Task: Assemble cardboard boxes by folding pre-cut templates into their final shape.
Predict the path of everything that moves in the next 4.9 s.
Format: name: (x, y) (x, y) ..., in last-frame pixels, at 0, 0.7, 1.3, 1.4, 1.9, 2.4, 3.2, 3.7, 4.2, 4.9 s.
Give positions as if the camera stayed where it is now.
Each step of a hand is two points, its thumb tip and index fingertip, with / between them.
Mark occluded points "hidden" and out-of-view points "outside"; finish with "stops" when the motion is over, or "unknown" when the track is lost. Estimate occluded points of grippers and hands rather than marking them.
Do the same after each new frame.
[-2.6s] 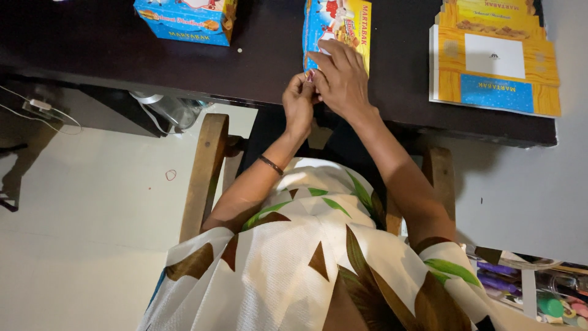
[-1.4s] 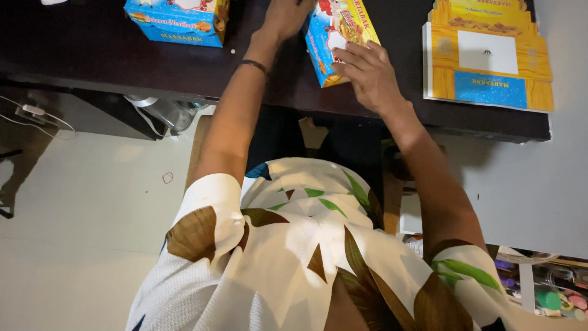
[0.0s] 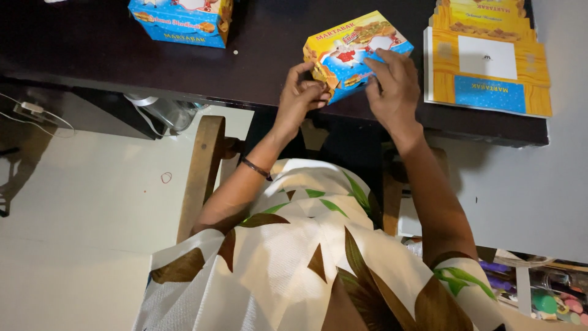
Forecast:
yellow and blue martabak box: (356, 54) (360, 52) (360, 52) (360, 52) (364, 53) (351, 47) (341, 46) (339, 45) (340, 48) (350, 44)
left hand: (321, 86)/(313, 65) (313, 87)/(316, 91) (305, 85)/(311, 92) (308, 80)/(316, 84) (328, 77)/(334, 64) (335, 83)/(342, 67) (338, 87)/(342, 81) (340, 89)/(343, 85) (346, 86)/(349, 82) (339, 84)/(344, 76)
right hand: (374, 75)/(367, 59) (385, 80)/(377, 81) (349, 94)/(345, 93) (349, 92)/(344, 88) (337, 84)/(334, 79) (351, 86)/(353, 102) (350, 89)/(349, 94) (348, 88)/(349, 91) (353, 86)/(352, 94) (353, 86)/(359, 94)

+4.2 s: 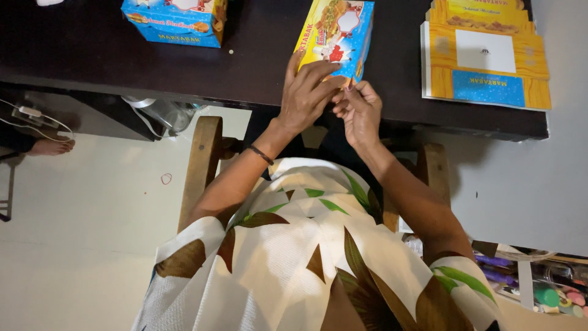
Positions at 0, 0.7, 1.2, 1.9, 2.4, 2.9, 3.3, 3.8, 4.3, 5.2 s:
yellow and blue martabak box: (334, 46) (343, 42) (342, 44) (339, 40) (338, 41) (335, 41) (334, 41) (325, 40) stops
left hand: (340, 85)/(343, 81) (333, 83)/(338, 75) (333, 82)/(334, 77) (330, 78)/(332, 76) (333, 82)/(336, 79) (334, 82)/(335, 80) (325, 87)/(327, 94) (334, 85)/(329, 91) (333, 85)/(328, 89) (333, 82)/(320, 90)

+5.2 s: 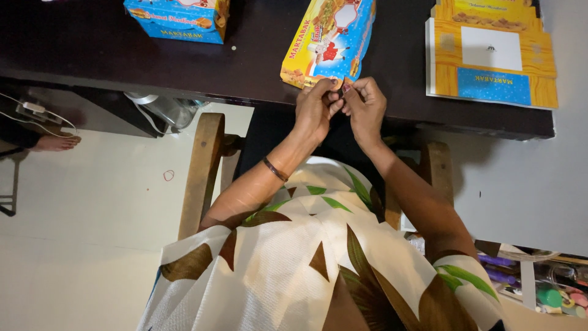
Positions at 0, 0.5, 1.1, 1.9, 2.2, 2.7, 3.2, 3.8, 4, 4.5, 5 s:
yellow and blue martabak box: (329, 40) (329, 42) (329, 42) (334, 45) (336, 47) (334, 48) (335, 49) (336, 50) (336, 47) (334, 44) (333, 40)
left hand: (338, 80)/(325, 88) (335, 84)/(326, 89) (318, 89)/(321, 97) (332, 83)/(334, 79) (331, 81)/(334, 76) (330, 79)/(332, 76) (332, 80)/(335, 76) (337, 78)/(338, 77) (335, 83)/(337, 81) (323, 92)/(338, 83) (322, 105)/(337, 92)
right hand: (347, 86)/(348, 89) (345, 89)/(345, 90) (349, 85)/(350, 87) (351, 84)/(350, 79) (343, 82)/(339, 78) (343, 77)/(339, 81) (345, 77)/(340, 81) (345, 77)/(345, 80) (346, 79)/(346, 77) (344, 79)/(351, 70) (348, 85)/(359, 76)

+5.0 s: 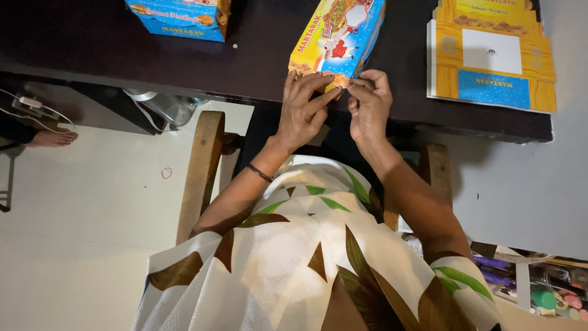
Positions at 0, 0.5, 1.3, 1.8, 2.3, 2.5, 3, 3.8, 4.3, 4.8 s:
left hand: (324, 104)/(340, 91) (322, 97)/(338, 85) (335, 83)/(337, 75) (334, 85)/(338, 74) (327, 90)/(328, 92) (330, 87)/(329, 90) (329, 90)/(325, 92) (328, 91)/(327, 90) (327, 94)/(328, 90) (321, 86)/(326, 87)
right hand: (350, 84)/(362, 75) (344, 84)/(347, 82) (341, 87)/(345, 89) (341, 88)/(344, 87) (341, 85)/(344, 88) (335, 88)/(335, 91) (343, 84)/(329, 68) (345, 85)/(331, 68) (346, 85)/(331, 71) (345, 89)/(328, 87)

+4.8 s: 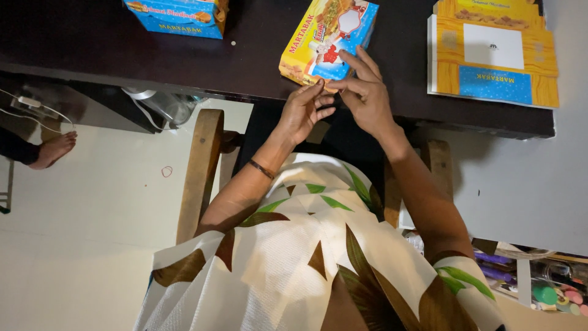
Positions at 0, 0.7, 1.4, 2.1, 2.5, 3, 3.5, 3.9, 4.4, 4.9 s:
right hand: (346, 87)/(328, 84) (344, 91)/(323, 93) (361, 74)/(368, 65) (341, 73)/(350, 71) (341, 78)/(348, 75) (337, 80)/(344, 78) (341, 88)/(344, 71) (337, 87)/(331, 80) (337, 82)/(334, 77) (359, 82)/(368, 68)

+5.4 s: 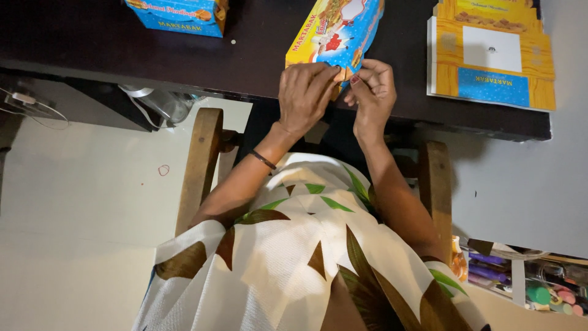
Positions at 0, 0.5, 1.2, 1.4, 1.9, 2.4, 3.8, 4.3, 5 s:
left hand: (334, 79)/(335, 68) (331, 71)/(336, 66) (330, 62)/(328, 60) (327, 66)/(329, 63) (330, 68)/(336, 67) (318, 59)/(322, 53) (323, 64)/(322, 63) (333, 68)/(328, 65) (325, 62)/(321, 61)
right hand: (355, 76)/(363, 66) (356, 74)/(362, 65) (344, 68)/(342, 55) (346, 66)/(340, 55) (347, 64)/(348, 57) (342, 58)/(343, 58) (337, 73)/(352, 48) (337, 78)/(344, 75) (333, 67)/(333, 69)

